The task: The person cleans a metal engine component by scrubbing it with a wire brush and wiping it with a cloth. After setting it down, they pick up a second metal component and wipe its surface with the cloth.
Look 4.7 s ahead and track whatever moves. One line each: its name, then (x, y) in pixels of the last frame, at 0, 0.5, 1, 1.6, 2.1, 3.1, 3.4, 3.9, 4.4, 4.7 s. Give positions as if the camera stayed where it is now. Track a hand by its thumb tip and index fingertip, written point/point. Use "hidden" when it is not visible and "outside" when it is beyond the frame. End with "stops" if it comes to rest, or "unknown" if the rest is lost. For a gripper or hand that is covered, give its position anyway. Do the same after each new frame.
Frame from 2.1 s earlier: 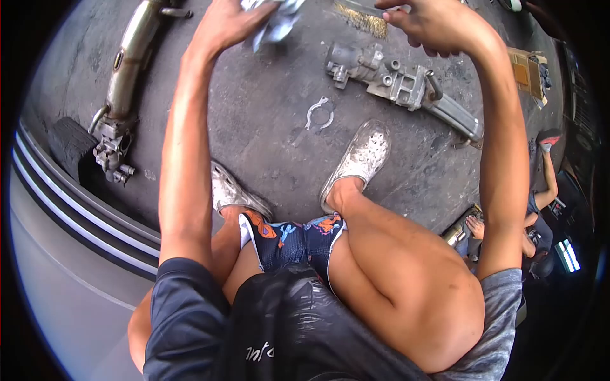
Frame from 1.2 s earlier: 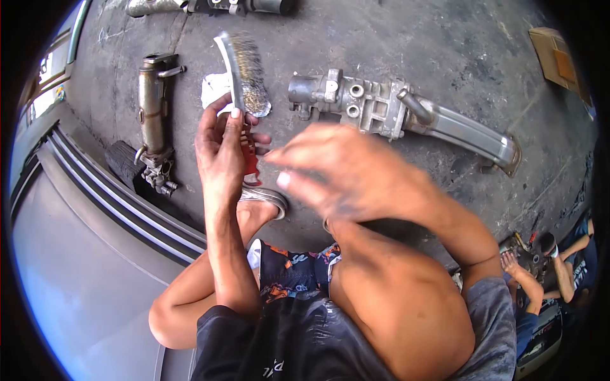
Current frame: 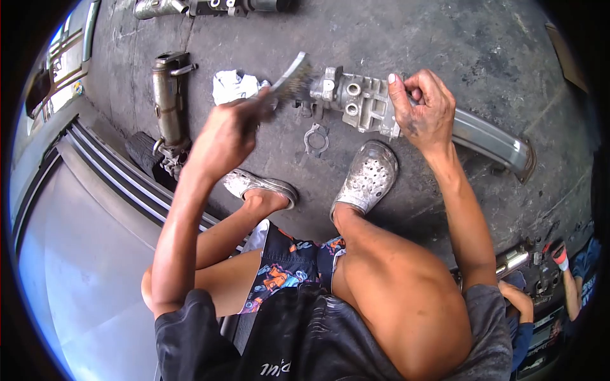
wire brush with red handle: (282, 86) (308, 70) (305, 70) (276, 98) (281, 110) (285, 48) (373, 52) (330, 85) (345, 61) (304, 59)
left hand: (253, 114)/(267, 91) (286, 83)/(298, 62) (279, 82)/(293, 67) (247, 120)/(262, 99) (253, 144)/(267, 109) (239, 81)/(274, 42) (320, 68)/(362, 44) (294, 126)/(315, 88) (319, 108)/(326, 65) (294, 95)/(294, 64)
right hand: (392, 79)/(409, 91) (395, 95)/(407, 103) (394, 89)/(407, 97) (395, 93)/(406, 99) (394, 91)/(407, 99) stops

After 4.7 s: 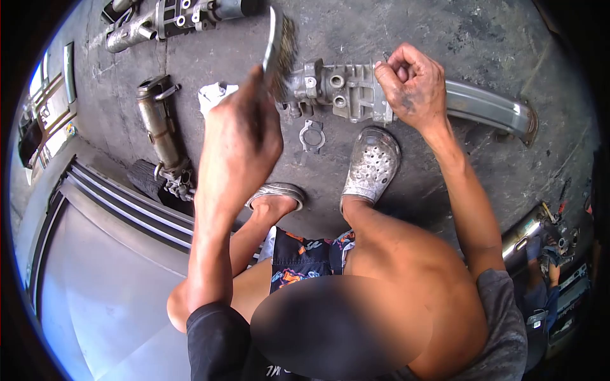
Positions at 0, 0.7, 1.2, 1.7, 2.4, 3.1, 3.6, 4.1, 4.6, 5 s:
wire brush with red handle: (274, 59) (325, 68) (323, 75) (307, 69) (341, 51) (361, 48) (356, 62) (347, 51) (360, 57) (310, 71)
left hand: (271, 99)/(266, 67) (288, 74)/(307, 64) (287, 77)/(300, 68) (262, 62)/(296, 56) (308, 49)/(324, 36) (341, 46)/(330, 43) (356, 64)/(312, 64) (351, 62)/(310, 67) (343, 58)/(335, 52) (343, 58)/(329, 62)
right hand: (378, 68)/(395, 73) (379, 72)/(396, 74) (380, 68)/(396, 73) (378, 76)/(393, 76) (378, 65)/(393, 67) (379, 70)/(394, 71) (379, 64)/(393, 67) (379, 63)/(393, 68) (407, 38)/(402, 42) (410, 31)/(408, 31)

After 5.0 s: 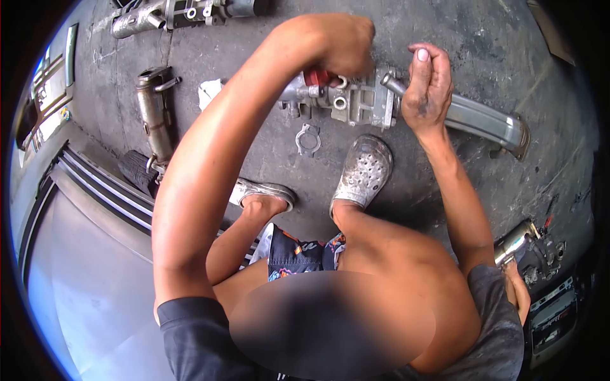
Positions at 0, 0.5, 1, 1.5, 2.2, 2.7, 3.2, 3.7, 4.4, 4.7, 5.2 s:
wire brush with red handle: (319, 77) (369, 28) (448, 48) (484, 112) (474, 120) (435, 107) (386, 69) (364, 67) (333, 82) (355, 75) (341, 70)
cast metal engine component with ribbed duct: (379, 101) (381, 97) (376, 100) (376, 100) (380, 109) (375, 108) (373, 107) (375, 107) (365, 110) stops
left hand: (352, 68)/(337, 70) (350, 56)/(347, 34) (434, 113)/(429, 75) (344, 74)/(332, 54) (327, 84)/(316, 71) (320, 92)/(310, 80) (320, 94)/(309, 80) (319, 84)/(309, 76) (306, 84)/(304, 76) stops
right hand: (417, 48)/(414, 48) (424, 44)/(411, 53) (431, 80)/(415, 89) (487, 150)/(472, 147) (475, 163)/(477, 141) (470, 152)/(464, 124) (398, 81)/(402, 66) (379, 65)/(384, 52) (331, 62)/(353, 67) (364, 60)/(381, 67) (352, 73)/(366, 62)

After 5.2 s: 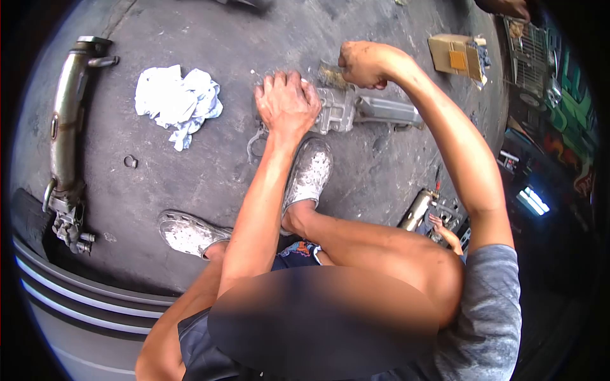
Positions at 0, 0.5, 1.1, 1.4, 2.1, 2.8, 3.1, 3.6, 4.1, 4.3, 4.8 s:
wire brush with red handle: (335, 75) (357, 76) (337, 71) (412, 107) (367, 153) (350, 135) (352, 139) (338, 166) (372, 151) (365, 159) (347, 159)
left hand: (303, 79)/(296, 77) (304, 81)/(297, 80) (303, 82)/(296, 81) (306, 75)/(297, 75) (311, 63)/(295, 68) (308, 66)/(294, 69) (307, 68)/(294, 70) (290, 65)/(278, 74) (295, 109)/(284, 76) (279, 130)/(284, 78) (277, 129)/(276, 81)
right hand: (353, 77)/(354, 73) (374, 81)/(368, 73) (355, 75)/(354, 63) (432, 142)/(425, 115) (384, 179)/(380, 156) (367, 164)/(364, 144) (375, 163)/(368, 140) (355, 198)/(354, 179) (365, 191)/(379, 171) (361, 200)/(370, 180) (352, 195)/(357, 174)

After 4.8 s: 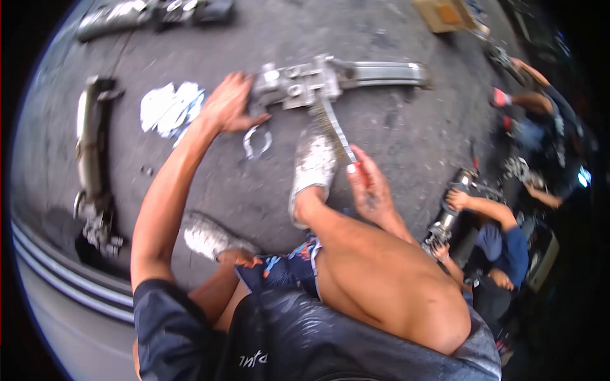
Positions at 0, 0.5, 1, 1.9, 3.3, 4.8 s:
wire brush with red handle: (336, 131) (282, 68) (297, 105) (278, 102) (302, 112) (344, 134)
cast metal engine component with ribbed duct: (326, 78) (324, 75) (324, 74) (289, 76) (316, 75) (324, 75)
left hand: (262, 117)/(253, 74) (264, 119)/(250, 71) (262, 117)/(250, 68) (248, 103)/(251, 79) (245, 96)/(250, 75) (276, 72)/(259, 69)
right hand: (350, 170)/(353, 146) (295, 112)/(297, 77) (304, 150)/(308, 119) (300, 102)/(307, 91) (329, 119)/(335, 108) (367, 168)/(361, 144)

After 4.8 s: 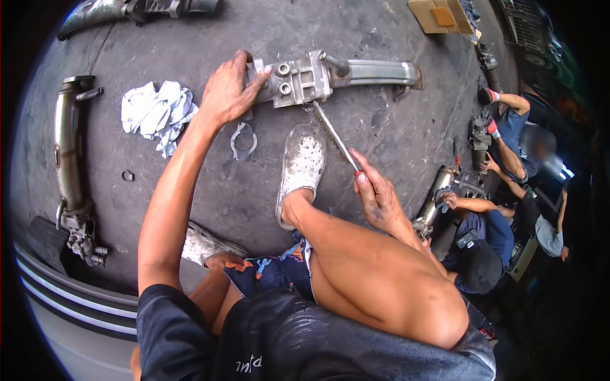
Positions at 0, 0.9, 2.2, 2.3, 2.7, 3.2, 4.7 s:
wire brush with red handle: (336, 139) (303, 115) (320, 46) (318, 38) (279, 59) (268, 50) (299, 40)
left hand: (267, 71)/(247, 67) (255, 62)/(245, 66) (230, 72)/(229, 67) (232, 69)/(232, 66) (226, 66)/(225, 61) (226, 67)/(227, 61) (230, 67)/(230, 62)
right hand: (359, 175)/(353, 149) (326, 121)/(330, 114) (366, 50)/(356, 30) (373, 36)/(362, 24) (304, 31)/(301, 26) (273, 20)/(291, 19) (320, 31)/(317, 28)

